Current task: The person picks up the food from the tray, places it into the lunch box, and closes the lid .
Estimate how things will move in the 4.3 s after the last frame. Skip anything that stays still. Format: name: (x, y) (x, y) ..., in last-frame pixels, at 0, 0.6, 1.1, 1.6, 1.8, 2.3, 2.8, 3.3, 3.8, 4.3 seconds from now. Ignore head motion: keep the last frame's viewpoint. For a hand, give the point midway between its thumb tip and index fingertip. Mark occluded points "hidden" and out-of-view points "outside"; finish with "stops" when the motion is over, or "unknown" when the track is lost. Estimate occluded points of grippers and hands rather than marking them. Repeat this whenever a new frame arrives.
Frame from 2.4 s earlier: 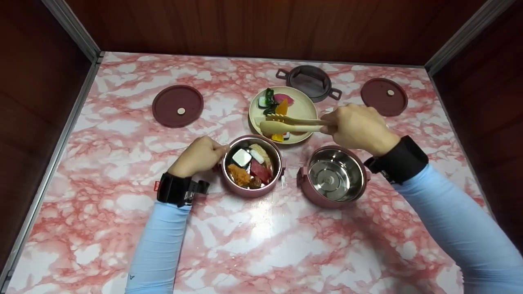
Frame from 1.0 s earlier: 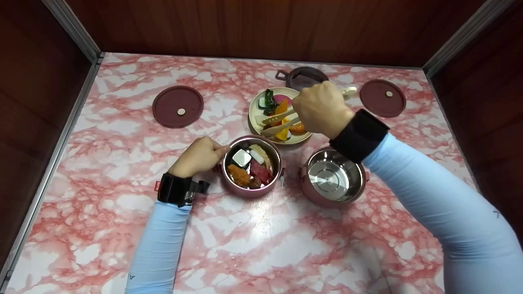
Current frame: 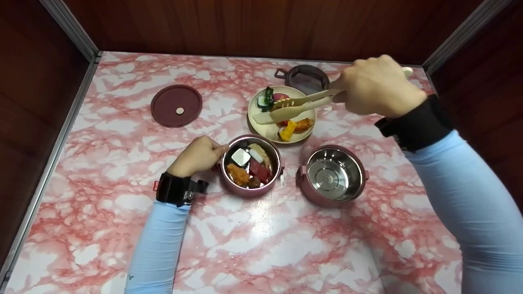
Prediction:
cream plastic tongs: (309, 103) (299, 149) (295, 144) (292, 147) (290, 149) (298, 127) (339, 115) (338, 117) (331, 112) (328, 109)
right hand: (341, 100) (323, 139) (318, 136) (316, 136) (315, 137) (325, 121) (363, 114) (362, 112) (354, 105) (354, 100)

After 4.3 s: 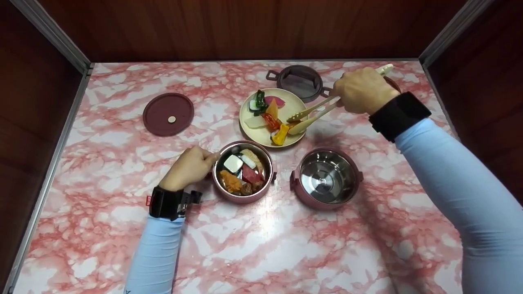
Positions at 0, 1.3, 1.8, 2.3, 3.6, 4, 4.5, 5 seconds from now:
cream plastic tongs: (319, 111) (322, 111) (319, 112) (328, 104) (315, 102) (322, 103) (327, 103) (364, 101)
brown glazed chicken wing: (293, 127) (293, 127) (294, 123) (289, 121) (283, 117) (287, 114) (288, 109) (314, 105)
left hand: (218, 160) (308, 167) (305, 164) unknown
right hand: (344, 101) (344, 105) (353, 100) (355, 97) (340, 93) (347, 97) (350, 99) (391, 97)

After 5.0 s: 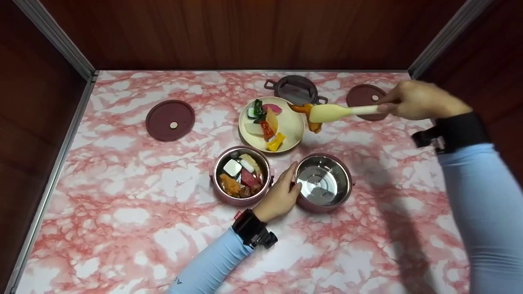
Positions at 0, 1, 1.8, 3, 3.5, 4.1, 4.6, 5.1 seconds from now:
cream plastic tongs: (355, 110) (366, 163) (353, 176) (334, 120) (306, 124) (300, 123) stops
brown glazed chicken wing: (309, 114) (324, 175) (310, 198) stops
right hand: (380, 107) (392, 157) (377, 173) (353, 124) (325, 129) (321, 127) stops

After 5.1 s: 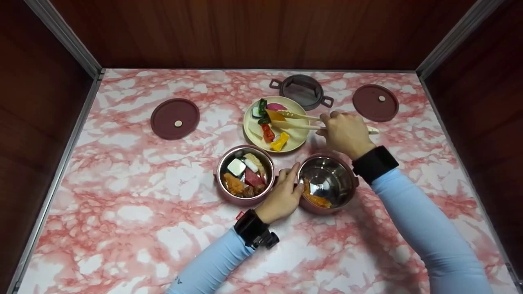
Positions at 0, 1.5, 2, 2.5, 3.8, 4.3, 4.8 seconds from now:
cream plastic tongs: (304, 122) (368, 159) (356, 164) (352, 164) (346, 149) (324, 128) (304, 132)
orange wedge-shaped food slice: (275, 118) (317, 168) (316, 173) stops
right hand: (326, 125) (392, 158) (384, 165) (379, 161) (371, 145) (343, 126) (328, 128)

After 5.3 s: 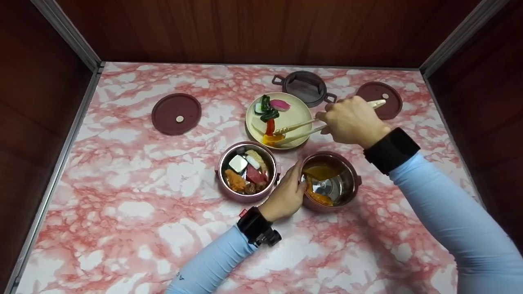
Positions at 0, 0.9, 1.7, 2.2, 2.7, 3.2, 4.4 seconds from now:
cream plastic tongs: (304, 129) (346, 125) (371, 169) (365, 168) (367, 157) (338, 128) (313, 134)
yellow food piece: (272, 140) (298, 133) (324, 179) (332, 183) stops
right hand: (328, 127) (370, 119) (399, 164) (396, 162) (391, 150) (358, 126) (332, 135)

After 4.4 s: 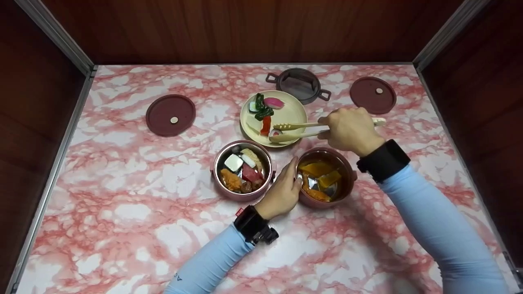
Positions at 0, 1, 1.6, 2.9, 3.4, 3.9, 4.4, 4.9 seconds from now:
cream plastic tongs: (307, 131) (361, 152) (348, 164) (347, 164) (341, 168) (339, 167) (332, 167) (337, 168)
sushi roll with red center: (275, 134) (320, 167) (313, 181) stops
right hand: (326, 131) (381, 146) (369, 160) (371, 158) (371, 163) stops

